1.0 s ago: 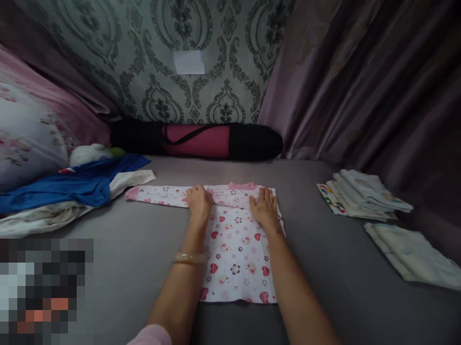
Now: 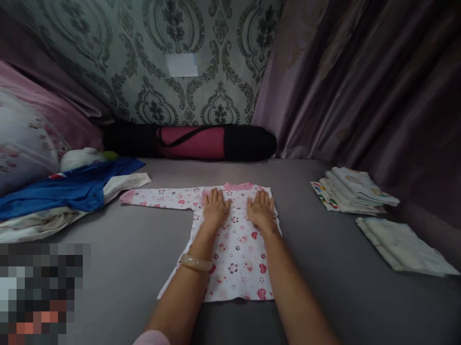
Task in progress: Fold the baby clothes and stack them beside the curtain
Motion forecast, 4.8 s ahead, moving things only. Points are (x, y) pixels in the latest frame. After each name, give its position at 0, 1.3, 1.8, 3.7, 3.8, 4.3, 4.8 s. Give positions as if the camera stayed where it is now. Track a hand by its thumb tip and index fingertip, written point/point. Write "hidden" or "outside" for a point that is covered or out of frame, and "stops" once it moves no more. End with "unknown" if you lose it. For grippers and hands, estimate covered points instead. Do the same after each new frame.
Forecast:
pink patterned baby shirt: (233, 238) (234, 230) (233, 234) hidden (237, 228) (229, 232) (233, 236)
left hand: (229, 200)/(220, 191) (179, 205)/(179, 209) (181, 280)/(170, 289) unknown
right hand: (249, 199)/(259, 192) (268, 205)/(269, 198) (284, 276)/(295, 287) unknown

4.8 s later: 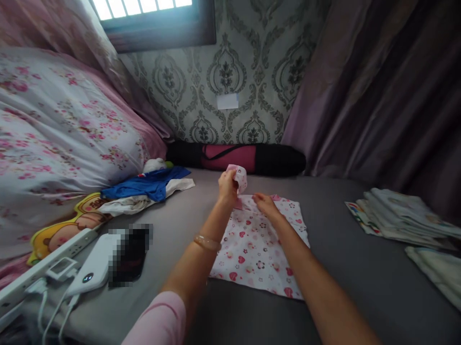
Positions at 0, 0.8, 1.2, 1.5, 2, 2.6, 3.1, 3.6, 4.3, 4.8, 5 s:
pink patterned baby shirt: (261, 240) (264, 240) (267, 241) (264, 240) (261, 242) (265, 242) (269, 242) (269, 242) (268, 234) (271, 235) (270, 237)
left hand: (237, 170)/(233, 173) (236, 206)/(235, 195) (239, 206)/(240, 203) (247, 203)/(247, 196) (246, 205)/(244, 198) (240, 211)/(236, 203) (170, 250)/(169, 244) (143, 259)/(133, 257) (218, 268)/(223, 258) (241, 255)/(243, 245) (254, 238)/(253, 221)
right hand: (252, 196)/(250, 195) (277, 205)/(277, 203) (286, 210)/(289, 204) (256, 207)/(253, 197) (253, 211)/(254, 202) (279, 220)/(278, 210) (276, 220)/(276, 210) (276, 221)/(277, 210) (251, 273)/(240, 251) (267, 264)/(256, 254) (282, 222)/(281, 211)

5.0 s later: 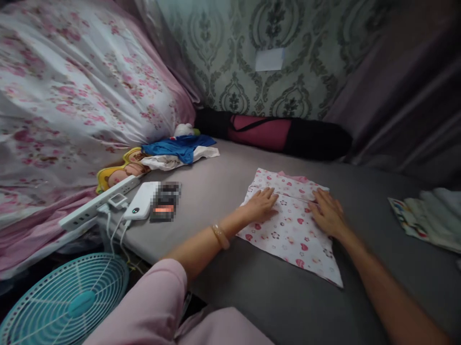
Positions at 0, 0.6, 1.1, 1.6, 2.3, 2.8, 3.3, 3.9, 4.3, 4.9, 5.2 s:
pink patterned baby shirt: (290, 217) (279, 216) (282, 216) (282, 215) (283, 216) (283, 216) (285, 214) (289, 199) (288, 195) stops
left hand: (277, 212)/(278, 196) (277, 187)/(272, 178) (285, 209)/(281, 194) (264, 230)/(267, 214) (228, 237)/(240, 234) (228, 228)/(240, 231) (235, 217)/(235, 216) (242, 187)/(240, 187) (251, 167)/(251, 171) (257, 160)/(256, 162) (259, 163)/(258, 168)
right hand: (310, 204)/(310, 193) (288, 193)/(293, 185) (294, 215)/(294, 201) (306, 252)/(302, 228) (352, 298)/(329, 275) (355, 292)/(331, 270) (351, 275)/(336, 264) (358, 228)/(354, 227) (356, 204)/(353, 201) (345, 183)/(341, 184) (334, 188)/(331, 192)

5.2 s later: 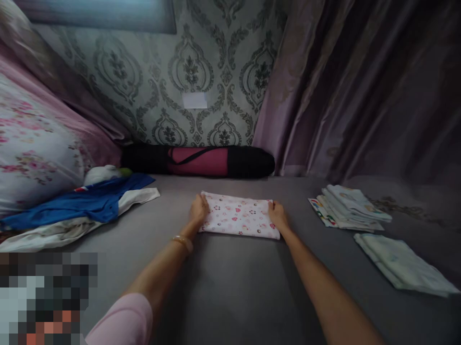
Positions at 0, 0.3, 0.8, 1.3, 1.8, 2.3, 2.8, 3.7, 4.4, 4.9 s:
left hand: (203, 195)/(204, 200) (205, 197)/(205, 205) (205, 230)/(199, 234) (203, 229)/(198, 234) (196, 218)/(198, 218) (227, 213)/(224, 205) (226, 214)/(224, 205) (221, 212)/(214, 203) (194, 207)/(197, 204) (192, 207)/(198, 209)
right hand: (271, 203)/(270, 205) (269, 203)/(271, 209) (274, 224)/(278, 234) (272, 232)/(278, 240) (278, 218)/(278, 225) (231, 214)/(233, 204) (243, 210)/(246, 200) (256, 212)/(259, 203) (224, 208)/(228, 199) (214, 206)/(217, 200)

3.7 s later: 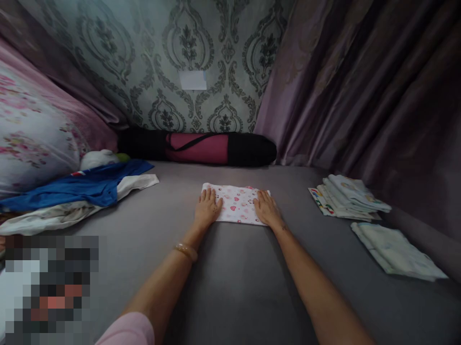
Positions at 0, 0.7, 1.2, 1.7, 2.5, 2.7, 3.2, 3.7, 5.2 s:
pink patterned baby shirt: (237, 205) (240, 205) (242, 205) (241, 206) (235, 204) (235, 204) (237, 203) (241, 235) (222, 232)
left hand: (221, 200)/(213, 190) (193, 194)/(196, 191) (192, 193)/(198, 196) (197, 193)/(203, 194) (209, 202)/(206, 197) (207, 201)/(200, 205) (209, 204)/(203, 212) (202, 237)/(190, 241) (220, 239)/(221, 220)
right hand: (256, 200)/(258, 192) (223, 196)/(227, 186) (213, 193)/(217, 187) (202, 197)/(203, 187) (265, 206)/(265, 200) (271, 205)/(272, 206) (266, 203)/(266, 208) (277, 239)/(279, 247) (216, 216)/(219, 205)

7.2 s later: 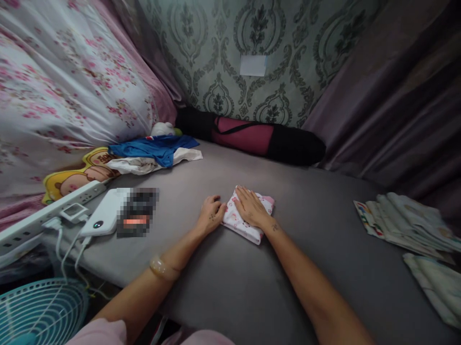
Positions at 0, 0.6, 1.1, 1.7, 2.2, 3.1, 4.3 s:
pink patterned baby shirt: (249, 215) (250, 213) (249, 211) (249, 208) (260, 189) (262, 199) (258, 198)
left hand: (225, 204)/(224, 212) (219, 196)/(222, 200) (245, 202)/(234, 205) (252, 191)/(246, 192) (267, 184)/(262, 178) (282, 193)/(282, 182) (278, 207)/(274, 196)
right hand: (237, 202)/(236, 190) (222, 234)/(217, 216) (238, 237)/(226, 235) (298, 205)/(296, 203) stops

